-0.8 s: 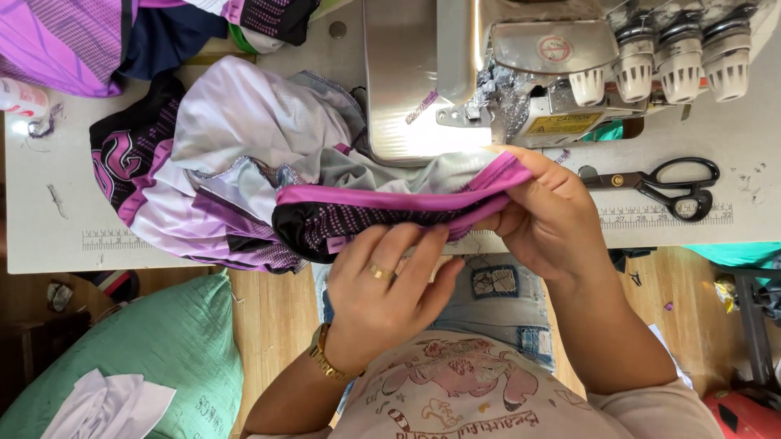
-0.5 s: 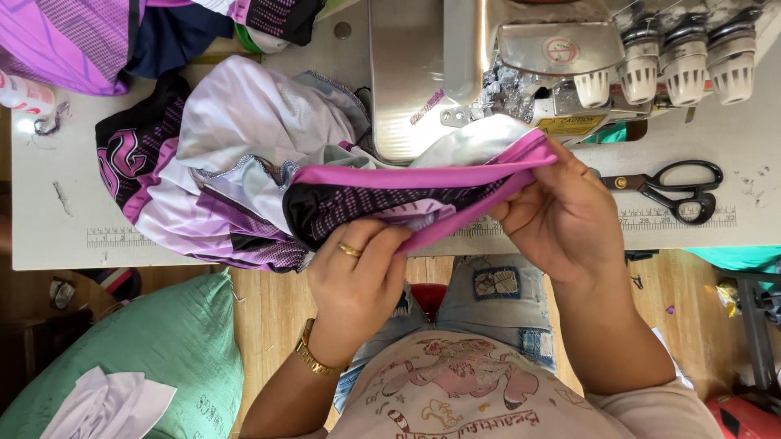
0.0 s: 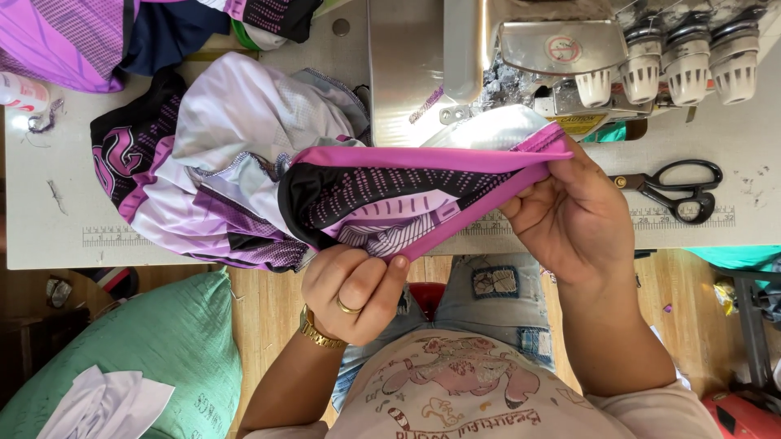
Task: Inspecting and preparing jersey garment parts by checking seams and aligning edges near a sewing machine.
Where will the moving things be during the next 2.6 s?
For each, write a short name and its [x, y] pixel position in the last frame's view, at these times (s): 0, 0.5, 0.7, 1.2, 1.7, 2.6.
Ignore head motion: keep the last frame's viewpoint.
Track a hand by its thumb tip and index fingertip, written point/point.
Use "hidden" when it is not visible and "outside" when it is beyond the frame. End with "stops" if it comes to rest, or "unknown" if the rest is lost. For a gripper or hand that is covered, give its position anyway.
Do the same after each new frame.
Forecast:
left hand: [391, 258]/[401, 261] [402, 228]/[396, 241] [406, 226]/[411, 247] [429, 254]/[438, 239] [365, 237]/[380, 234] [173, 136]/[160, 160]
right hand: [554, 153]/[539, 142] [559, 184]/[520, 131] [478, 228]/[461, 176] [472, 210]/[459, 204] [471, 251]/[446, 203] [446, 209]/[439, 207]

